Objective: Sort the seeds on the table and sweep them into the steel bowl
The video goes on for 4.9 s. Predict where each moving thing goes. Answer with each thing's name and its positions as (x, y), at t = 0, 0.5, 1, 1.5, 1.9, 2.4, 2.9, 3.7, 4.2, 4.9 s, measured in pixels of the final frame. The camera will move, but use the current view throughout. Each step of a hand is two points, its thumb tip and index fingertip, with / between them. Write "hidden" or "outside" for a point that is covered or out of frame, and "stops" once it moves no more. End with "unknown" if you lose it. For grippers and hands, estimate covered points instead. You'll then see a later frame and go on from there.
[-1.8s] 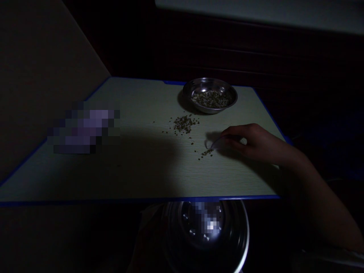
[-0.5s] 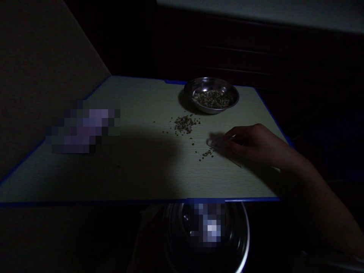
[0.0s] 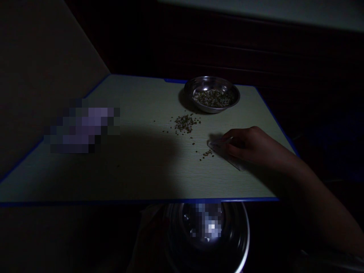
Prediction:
small clear plastic scraper: (221, 146) (219, 145) (222, 140) (220, 145) (220, 147) (216, 140) (222, 138) (212, 144) (220, 143) (214, 143)
right hand: (226, 148)/(221, 147) (224, 147)/(220, 146) (225, 146)/(224, 145) (230, 147)/(226, 146) (229, 152)/(223, 152) (221, 145)/(217, 142) (229, 142)/(223, 137) (217, 145)/(214, 142) (233, 147)/(224, 145) (232, 143)/(220, 146)

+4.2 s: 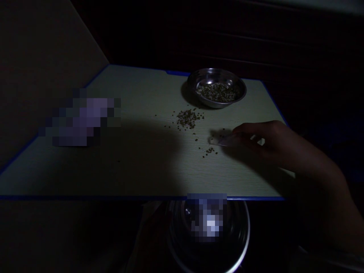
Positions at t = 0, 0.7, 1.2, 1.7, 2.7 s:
small clear plastic scraper: (224, 140) (218, 140) (215, 142) (205, 130) (213, 137)
right hand: (238, 145)/(228, 142) (236, 140)/(224, 143) (228, 139)/(218, 142) (221, 129)/(212, 132) (227, 137)/(215, 137)

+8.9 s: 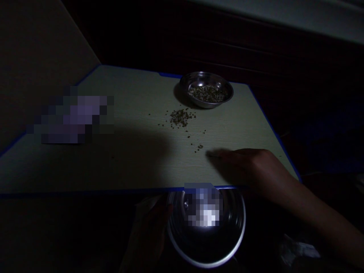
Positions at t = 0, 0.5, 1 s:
small clear plastic scraper: (214, 155) (212, 168) (209, 175)
small bunch of seeds: (217, 158) (213, 175) (209, 184)
right hand: (236, 168)/(214, 154) (230, 175)/(213, 168) (219, 175)/(207, 174)

